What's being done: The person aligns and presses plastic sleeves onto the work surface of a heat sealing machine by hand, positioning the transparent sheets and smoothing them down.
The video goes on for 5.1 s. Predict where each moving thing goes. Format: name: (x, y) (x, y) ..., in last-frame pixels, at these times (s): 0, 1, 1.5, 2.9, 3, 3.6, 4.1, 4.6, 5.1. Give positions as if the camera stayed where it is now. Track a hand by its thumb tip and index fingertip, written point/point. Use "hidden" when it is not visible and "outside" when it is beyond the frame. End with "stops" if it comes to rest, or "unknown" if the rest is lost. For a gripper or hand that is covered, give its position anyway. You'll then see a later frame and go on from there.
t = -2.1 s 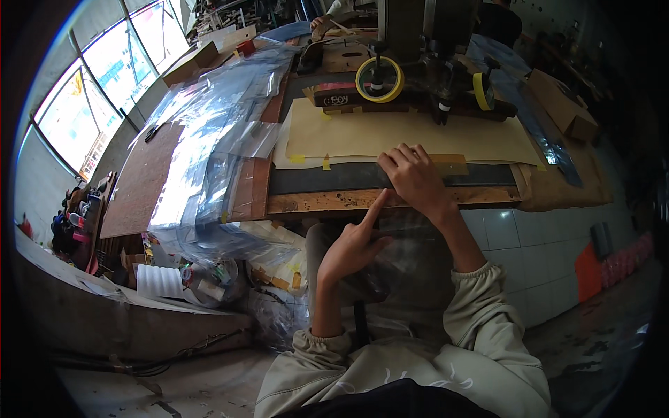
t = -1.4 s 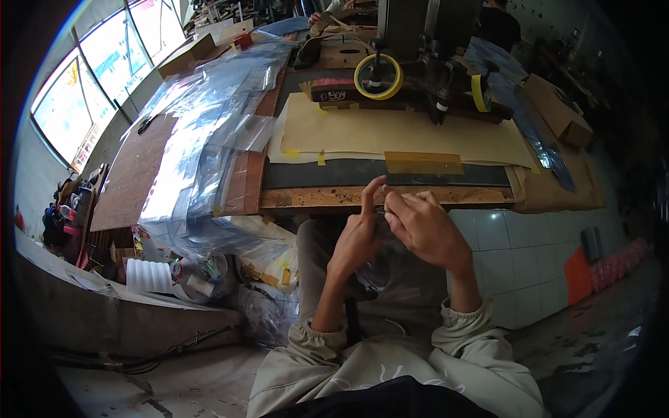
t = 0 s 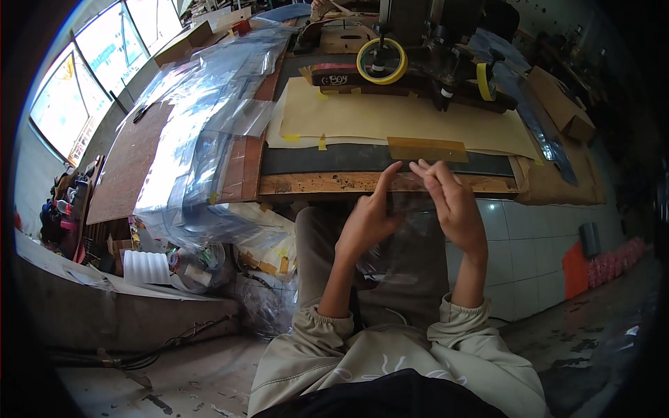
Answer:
clear plastic sleeves: (410, 214) (412, 205) (408, 200) (406, 201) (404, 198) stops
left hand: (403, 216)/(397, 162) (398, 204)/(391, 174) (395, 211)/(374, 169) (393, 226)/(373, 179) (392, 220)/(369, 175) (388, 212)/(371, 175) stops
right hand: (428, 178)/(427, 178) (400, 165)/(408, 140) (385, 141)/(393, 118) (386, 135)/(393, 114) (383, 130)/(391, 110) unknown

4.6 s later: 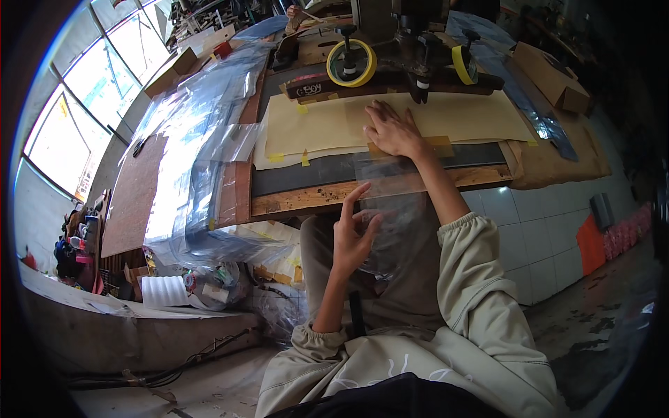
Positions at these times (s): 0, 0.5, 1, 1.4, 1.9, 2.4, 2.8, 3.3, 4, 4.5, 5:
clear plastic sleeves: (396, 196) (397, 196) (394, 193) (378, 198) (379, 203) (379, 202) (380, 203) (380, 203) (385, 201) (396, 216) (407, 259)
left hand: (379, 217)/(364, 185) (378, 218)/(361, 186) (377, 213)/(355, 179) (367, 209)/(342, 173) (368, 211)/(355, 170) (367, 210)/(354, 172) (368, 211)/(356, 173) (367, 211)/(356, 172) (375, 206)/(361, 166) (376, 212)/(370, 178) (380, 264)/(375, 233)
right hand: (366, 127)/(371, 106) (367, 127)/(373, 105) (367, 122)/(371, 103) (390, 178)/(401, 152) unknown

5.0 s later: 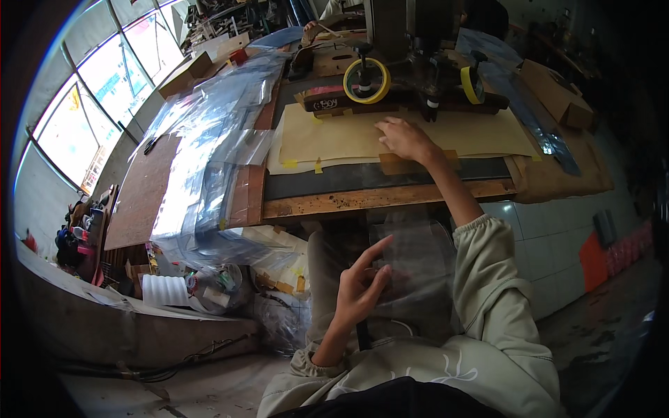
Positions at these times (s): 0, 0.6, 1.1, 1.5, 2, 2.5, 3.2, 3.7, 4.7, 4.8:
clear plastic sleeves: (413, 266) (412, 266) (412, 251) (410, 209) (408, 207) (404, 203) (402, 192) (406, 203) (404, 191) (404, 191)
left hand: (387, 270)/(383, 241) (389, 269)/(388, 239) (389, 266)/(388, 237) (382, 215)/(382, 193) (378, 208)/(379, 191) (373, 204)/(374, 187) stops
right hand: (383, 139)/(379, 128) (391, 137)/(386, 128) (388, 181)/(393, 158) (384, 145)/(385, 128) (385, 139)/(386, 124) (384, 138)/(383, 120) (378, 133)/(387, 117) (384, 138)/(390, 128) stops

